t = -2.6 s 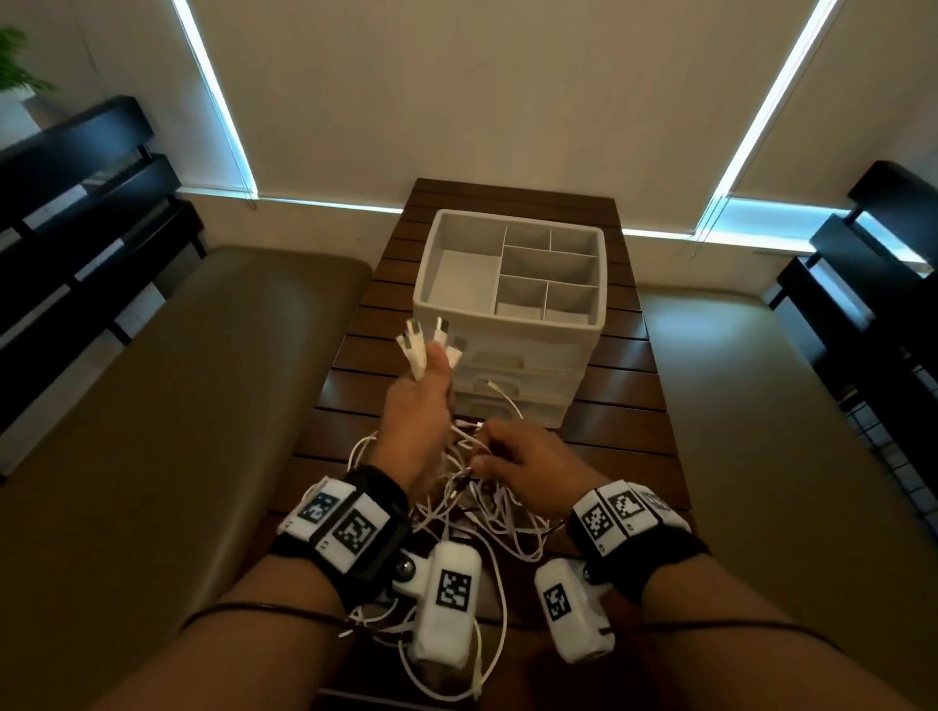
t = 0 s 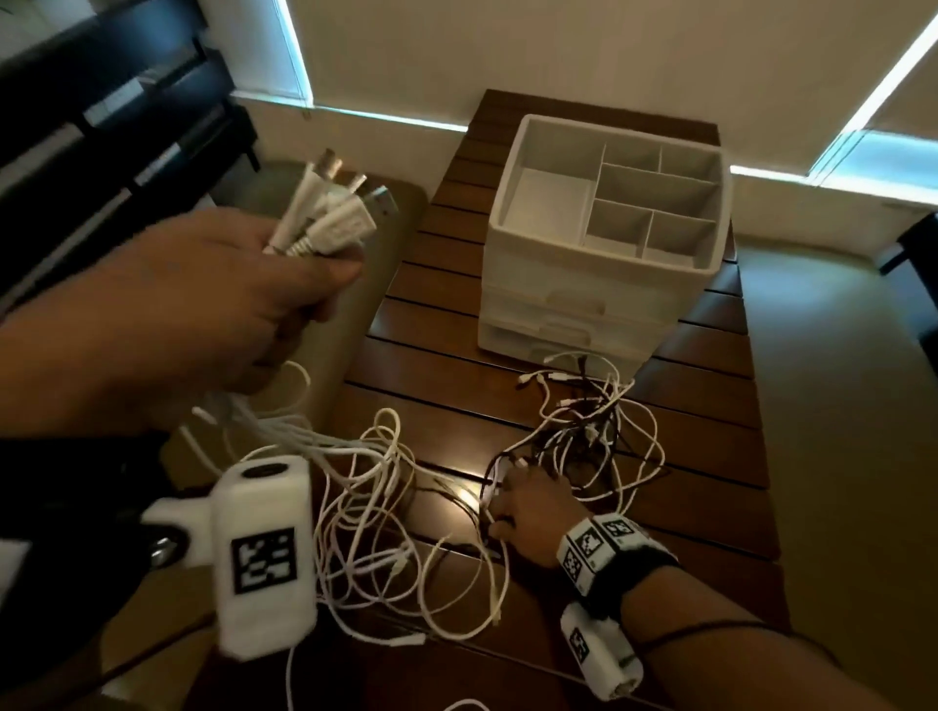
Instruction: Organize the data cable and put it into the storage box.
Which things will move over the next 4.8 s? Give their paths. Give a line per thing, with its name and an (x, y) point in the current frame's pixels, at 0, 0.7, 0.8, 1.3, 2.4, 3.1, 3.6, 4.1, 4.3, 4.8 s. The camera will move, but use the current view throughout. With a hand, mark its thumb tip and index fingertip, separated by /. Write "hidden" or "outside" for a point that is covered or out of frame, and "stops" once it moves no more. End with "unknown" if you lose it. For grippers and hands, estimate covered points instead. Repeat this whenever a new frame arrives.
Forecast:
bundle of white USB cables: (325, 220) (504, 460) (493, 452) (474, 332) (564, 346) (473, 233) (516, 187) (431, 245) (434, 272) (425, 286)
tangle of white and black cables: (589, 428) (589, 428) (589, 428) (612, 394) (601, 477) (571, 402) (594, 435) stops
left hand: (376, 257)/(335, 304) (493, 473)/(493, 473) (476, 477)/(476, 483) (503, 348)/(499, 395) (591, 367)/(611, 379) (524, 239)/(528, 265) (552, 208)/(562, 228) (457, 265)/(468, 306) (458, 291)/(459, 345) (457, 302)/(452, 365)
right hand: (491, 525)/(494, 517) (538, 495)/(528, 472) (547, 489)/(539, 462) (576, 428)/(583, 448) (581, 405)/(585, 398) (574, 440)/(585, 446) (604, 347)/(600, 357) (580, 548)/(594, 567) (582, 547)/(573, 552) (590, 490)/(581, 489)

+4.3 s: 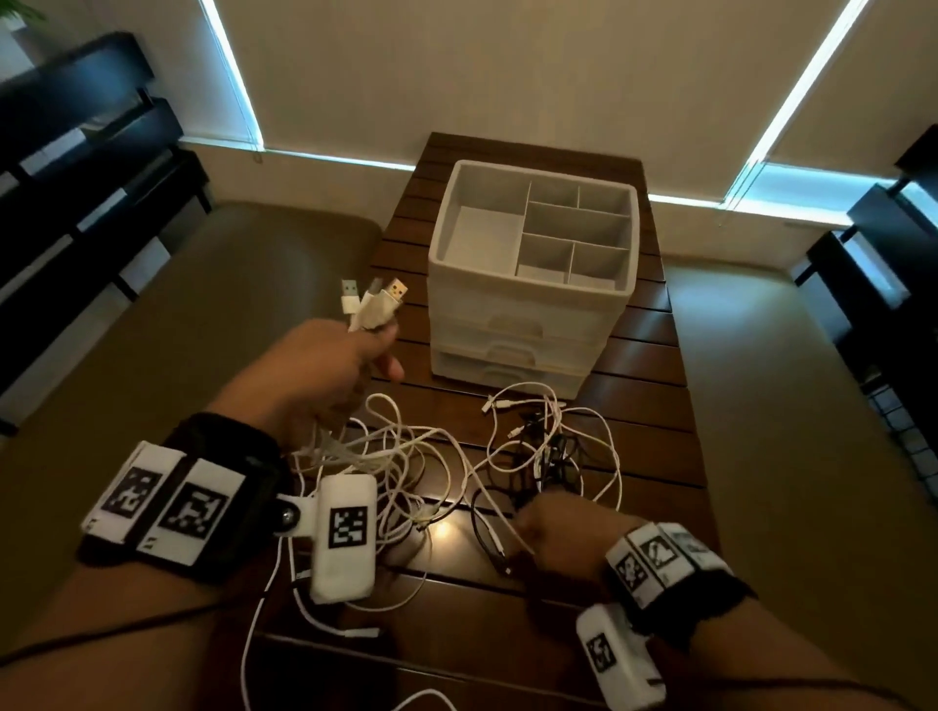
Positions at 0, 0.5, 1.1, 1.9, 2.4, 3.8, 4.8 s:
bundle of white USB cables: (372, 306) (365, 320) (394, 316) (511, 290) (469, 283) (355, 241) (355, 204)
tangle of white and black cables: (548, 447) (548, 447) (541, 414) (565, 441) (567, 497) (546, 435) (535, 442)
black cable: hidden hidden hidden (529, 364) (487, 381) (479, 325) (477, 313)
left hand: (396, 323)/(400, 372) (396, 333)/(395, 391) (423, 328)/(427, 383) (539, 295)/(544, 346) (506, 297)/(500, 321) (356, 286)/(354, 285) (376, 223)/(376, 245)
right hand: (534, 557)/(527, 563) (541, 502)/(534, 503) (516, 467)/(521, 460) (551, 309)/(552, 291) (489, 391)/(499, 397) (579, 378)/(578, 396) (555, 370)/(569, 379)

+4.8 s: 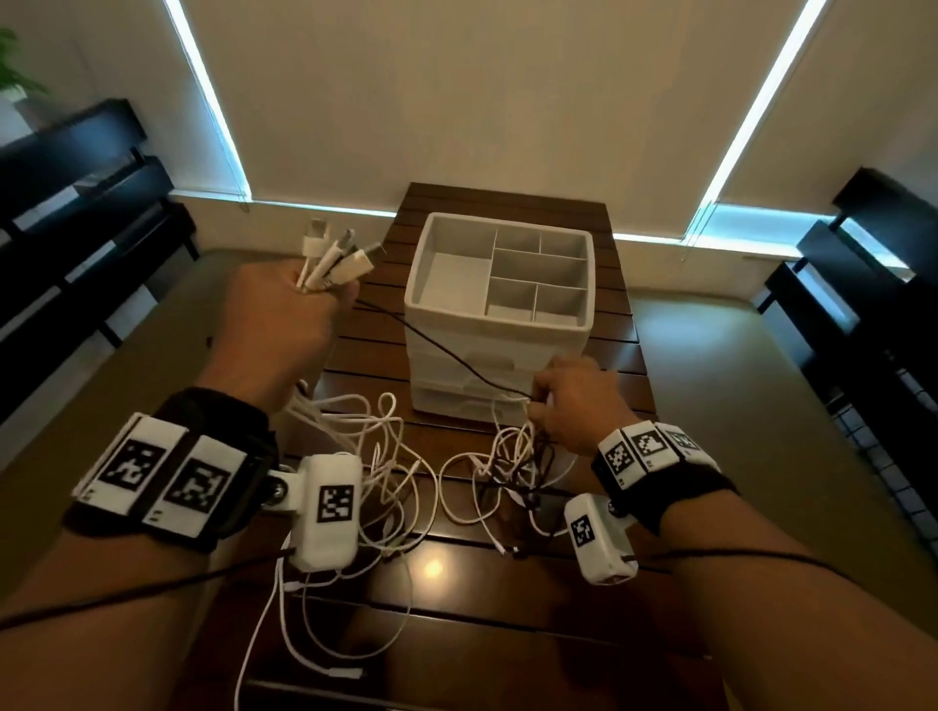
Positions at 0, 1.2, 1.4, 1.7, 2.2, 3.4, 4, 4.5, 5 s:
bundle of white USB cables: (334, 262) (442, 276) (402, 248) (372, 256) (436, 279) (337, 291) (423, 385) (429, 378) (431, 324)
tangle of white and black cables: (506, 469) (512, 469) (510, 465) (493, 467) (502, 498) (502, 498) (502, 498) (502, 498) (511, 462)
black cable: (447, 352) (483, 358) (461, 344) (448, 351) (455, 370) (418, 473) (430, 512) (445, 497) hidden
white USB cable: hidden hidden hidden hidden hidden hidden (554, 427) (556, 435) (528, 359)
left hand: (353, 277)/(353, 297) (453, 301)/(454, 311) (426, 257)/(408, 292) (388, 267)/(382, 287) (446, 301)/(448, 314) (336, 312)/(328, 340) (430, 414)/(426, 432) (447, 391)/(445, 417) (462, 348)/(461, 364)
right hand: (524, 401)/(537, 409) (526, 422)/(523, 419) (504, 415)/(506, 406) (509, 411)/(523, 418) (471, 422)/(477, 371) (542, 622)/(497, 633) (546, 459)/(548, 453) (540, 470)/(539, 471) (532, 343)/(530, 344)

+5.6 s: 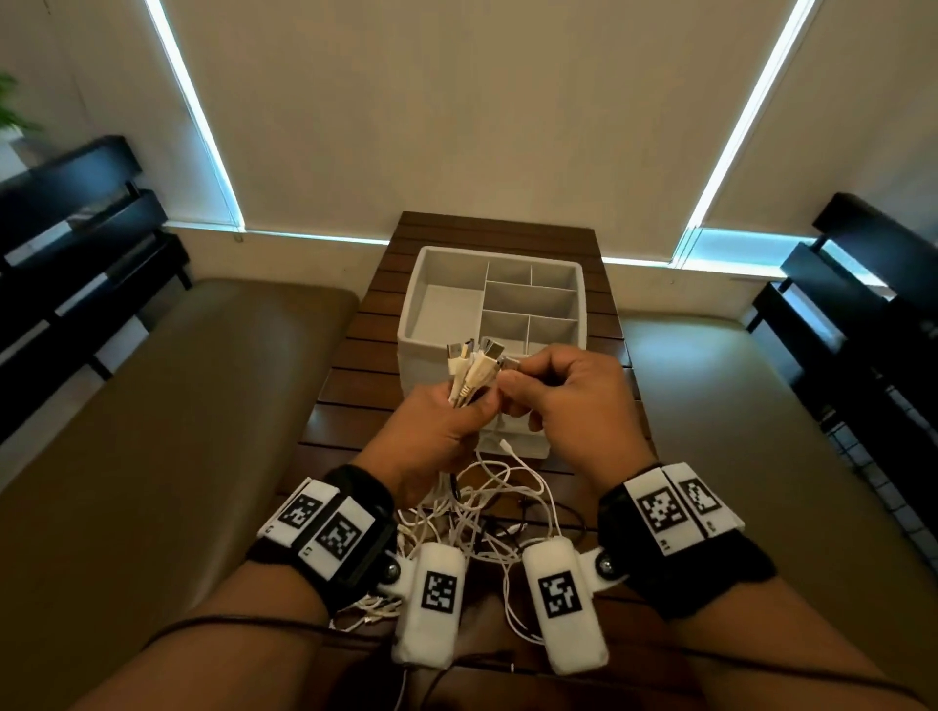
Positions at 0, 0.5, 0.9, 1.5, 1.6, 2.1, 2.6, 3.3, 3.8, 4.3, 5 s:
bundle of white USB cables: (472, 372) (437, 343) (367, 294) (484, 374) (475, 360) (345, 307) (487, 371) (388, 294) (348, 233) (379, 281) (361, 383)
tangle of white and black cables: (513, 520) (508, 529) (509, 537) (518, 518) (512, 526) (525, 551) (509, 544) (508, 544) (493, 548) stops
white USB cable: (503, 374) (467, 407) (444, 434) (497, 407) (506, 403) (479, 361) (473, 373) (464, 390) (465, 338) (446, 379) (427, 546)
left hand: (499, 391)/(503, 409) (460, 353)/(467, 384) (393, 299)/(402, 330) (507, 397)/(499, 404) (492, 381)/(479, 392) (365, 329)/(345, 334) (516, 402)/(505, 390) (413, 319)/(390, 305) (388, 262)/(360, 249) (423, 325)/(399, 327) (374, 408)/(353, 423)
right hand: (500, 372)/(506, 375) (474, 424)/(473, 428) (497, 453)/(502, 468) (492, 403)/(476, 394) (502, 415)/(502, 423) (572, 399)/(568, 412) (517, 409)/(482, 401) (507, 448)/(516, 463) (514, 428)/(513, 454) (463, 418)/(448, 411) outside

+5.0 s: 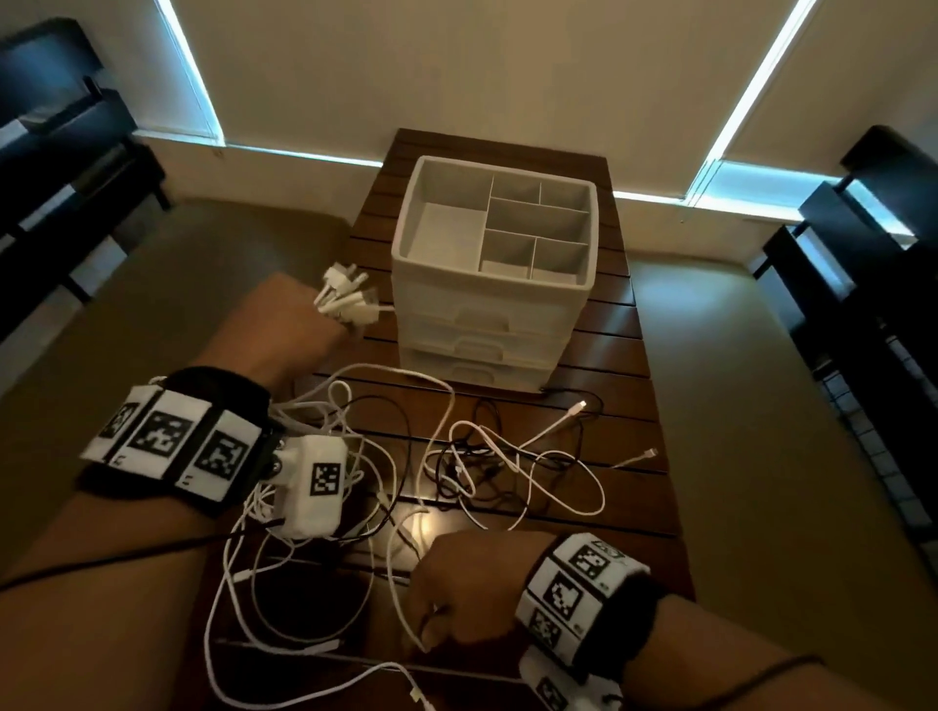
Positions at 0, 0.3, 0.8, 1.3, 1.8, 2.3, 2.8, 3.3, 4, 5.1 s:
bundle of white USB cables: (347, 298) (333, 305) (357, 329) (343, 315) (329, 314) (336, 322) (357, 306) (389, 270) (390, 257) (399, 240)
tangle of white and black cables: (510, 466) (510, 466) (510, 466) (480, 446) (470, 450) (470, 450) (464, 450) (473, 425) (476, 465) (476, 465)
white USB cable: (418, 469) (395, 495) hidden hidden hidden hidden hidden hidden hidden hidden
left hand: (362, 326)/(340, 340) (327, 341)/(320, 351) (353, 362)/(358, 363) (347, 353)/(350, 350) (336, 347)/(334, 351) (345, 350)/(342, 357) (364, 337)/(363, 341) (412, 284)/(408, 320) (420, 272)/(423, 306) (437, 265)/(408, 275)
right hand: (424, 624)/(413, 624) (454, 565)/(454, 561) (637, 425)/(643, 428) (595, 275)/(586, 270) (563, 408)/(558, 415) (523, 396)/(528, 411) (497, 371)/(491, 376) (469, 313)/(470, 316) (394, 362)/(422, 340) (430, 286)/(407, 292)

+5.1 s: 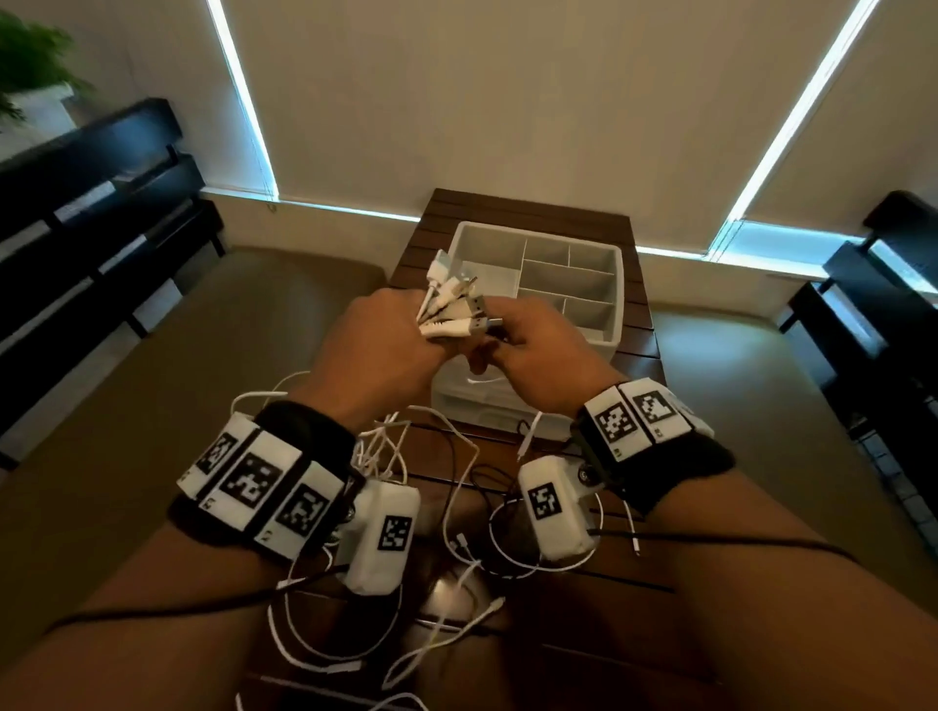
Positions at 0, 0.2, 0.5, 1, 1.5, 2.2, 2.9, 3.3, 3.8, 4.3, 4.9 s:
bundle of white USB cables: (453, 305) (416, 283) (373, 263) (364, 300) (410, 378) (438, 392) (469, 384) (461, 372) (416, 299) (416, 298) (446, 426)
tangle of white and black cables: (520, 520) (520, 520) (520, 520) (520, 520) (520, 520) (520, 520) (522, 501) (514, 507) (502, 503) (504, 525) (519, 501)
left hand: (485, 327)/(458, 334) (447, 311)/(434, 318) (403, 287)/(386, 308) (375, 329)/(376, 349) (418, 410)/(414, 422) (444, 421)/(446, 429) (510, 396)/(498, 418) (493, 379)/(494, 404) (453, 308)/(433, 344) (440, 313)/(433, 335) (465, 448)/(430, 478)
right hand: (476, 344)/(458, 349) (499, 380)/(499, 398) (495, 523)/(494, 530) (495, 654)/(474, 634) (481, 561)/(475, 549) (493, 559)/(489, 549) (494, 431)/(496, 440) (466, 448)/(483, 433) (493, 443)/(501, 454) (484, 484)/(491, 496) (527, 511)/(527, 491)

